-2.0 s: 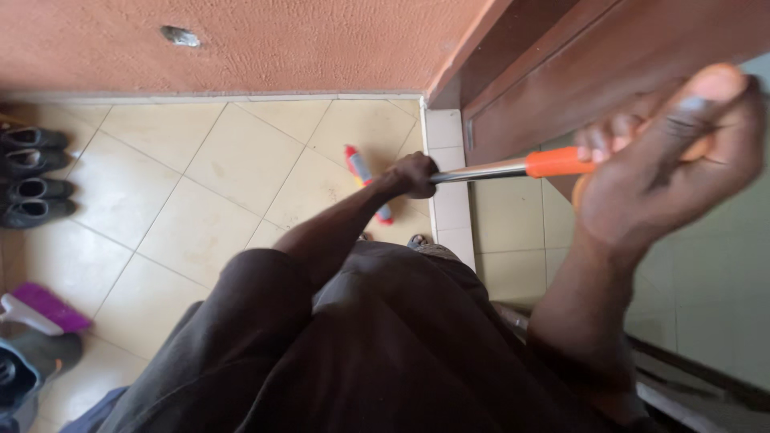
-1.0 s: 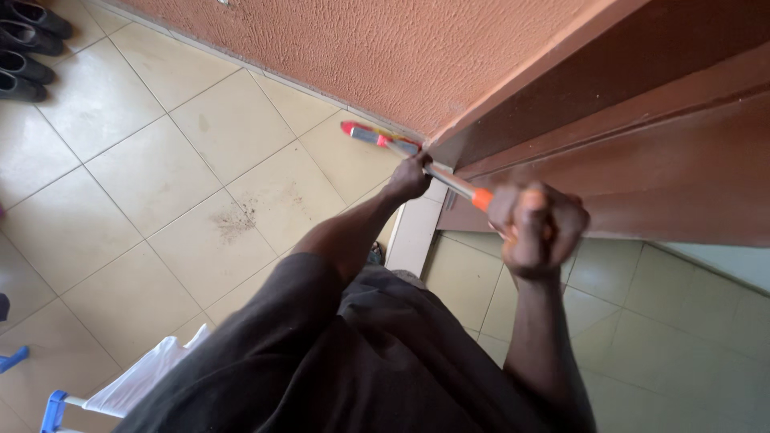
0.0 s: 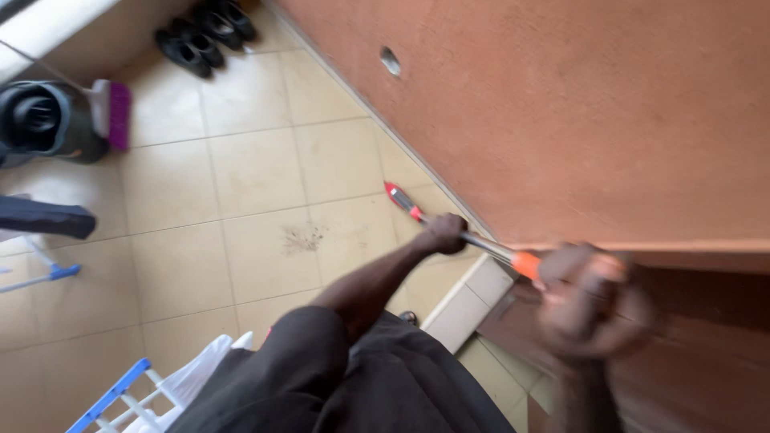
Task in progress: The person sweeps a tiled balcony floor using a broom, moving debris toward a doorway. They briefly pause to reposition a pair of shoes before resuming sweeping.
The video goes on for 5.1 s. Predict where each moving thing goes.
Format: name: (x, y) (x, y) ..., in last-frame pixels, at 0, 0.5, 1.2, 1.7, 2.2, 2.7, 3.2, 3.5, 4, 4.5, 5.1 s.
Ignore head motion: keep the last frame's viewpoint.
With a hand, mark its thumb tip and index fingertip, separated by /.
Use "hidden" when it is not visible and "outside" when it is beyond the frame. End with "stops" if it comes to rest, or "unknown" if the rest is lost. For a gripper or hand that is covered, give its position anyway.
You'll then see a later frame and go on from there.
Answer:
red broom with metal pole and orange grip: (469, 237) (432, 222) (446, 197) (448, 120) (393, 164) (434, 191) (468, 187) (446, 192) (485, 200) (410, 268) (389, 257)
left hand: (469, 232)/(462, 228) (453, 221)/(447, 226) (461, 206)/(458, 199) (458, 166)/(453, 161) (410, 158)/(410, 153) (434, 185)/(430, 169) (446, 177)/(442, 178) (426, 187)/(418, 195) (467, 192)/(460, 198) (409, 242)/(402, 249) (392, 228)/(388, 226)
right hand: (603, 250)/(573, 279) (513, 217)/(513, 252) (506, 143)/(519, 180) outside (368, 161)/(413, 153) (456, 226)/(484, 219) (551, 153)/(558, 175) (522, 117)/(532, 138) (717, 117)/(682, 109) (492, 262)/(507, 249) (518, 269)/(525, 254)

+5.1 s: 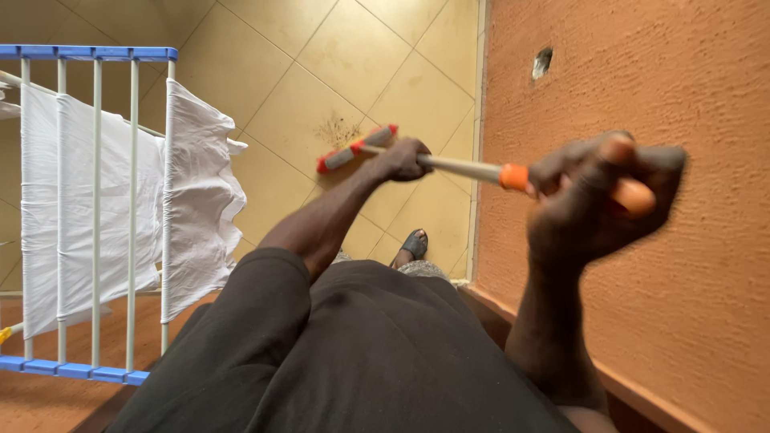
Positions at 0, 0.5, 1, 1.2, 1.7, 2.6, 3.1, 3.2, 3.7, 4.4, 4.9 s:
red broom with metal pole and orange grip: (431, 161) (414, 166) (376, 85) (362, 66) outside (445, 43) (362, 94) (367, 87) (382, 79) (337, 67) (443, 8)
left hand: (429, 170)/(427, 168) (415, 171)/(410, 176) (397, 95)/(380, 101) (362, 85)/(354, 89) (403, 63)/(401, 58) (451, 91)/(444, 97) (399, 125)/(387, 134) (403, 123)/(389, 134) (402, 120)/(404, 114) (356, 109)/(348, 115) (423, 68)/(415, 76)
right hand: (629, 144)/(621, 165) (558, 130)/(558, 162) (626, 110)/(586, 131) (468, 60)/(473, 77) outside outside/(590, 1) (388, 77)/(409, 86) (411, 58)/(432, 70) (382, 12)/(404, 30) outside outside

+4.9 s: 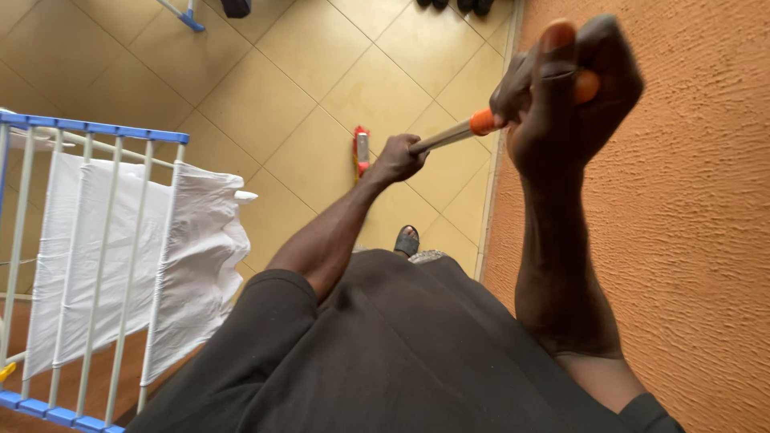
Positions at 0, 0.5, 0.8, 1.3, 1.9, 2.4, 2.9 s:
red broom with metal pole and orange grip: (421, 147) (485, 113) (374, 173) (418, 158) (693, 141) (748, 151) (651, 112)
left hand: (425, 150)/(418, 156) (472, 116)/(449, 127) (405, 176)/(392, 178) (444, 178)/(437, 178) (608, 170)/(592, 160) (674, 179)/(688, 155) (501, 83)/(497, 69)
right hand: (558, 46)/(547, 82) (715, 84)/(676, 109) (327, 142)/(359, 164) (494, 121)/(501, 157) outside outside (769, 71)/outside

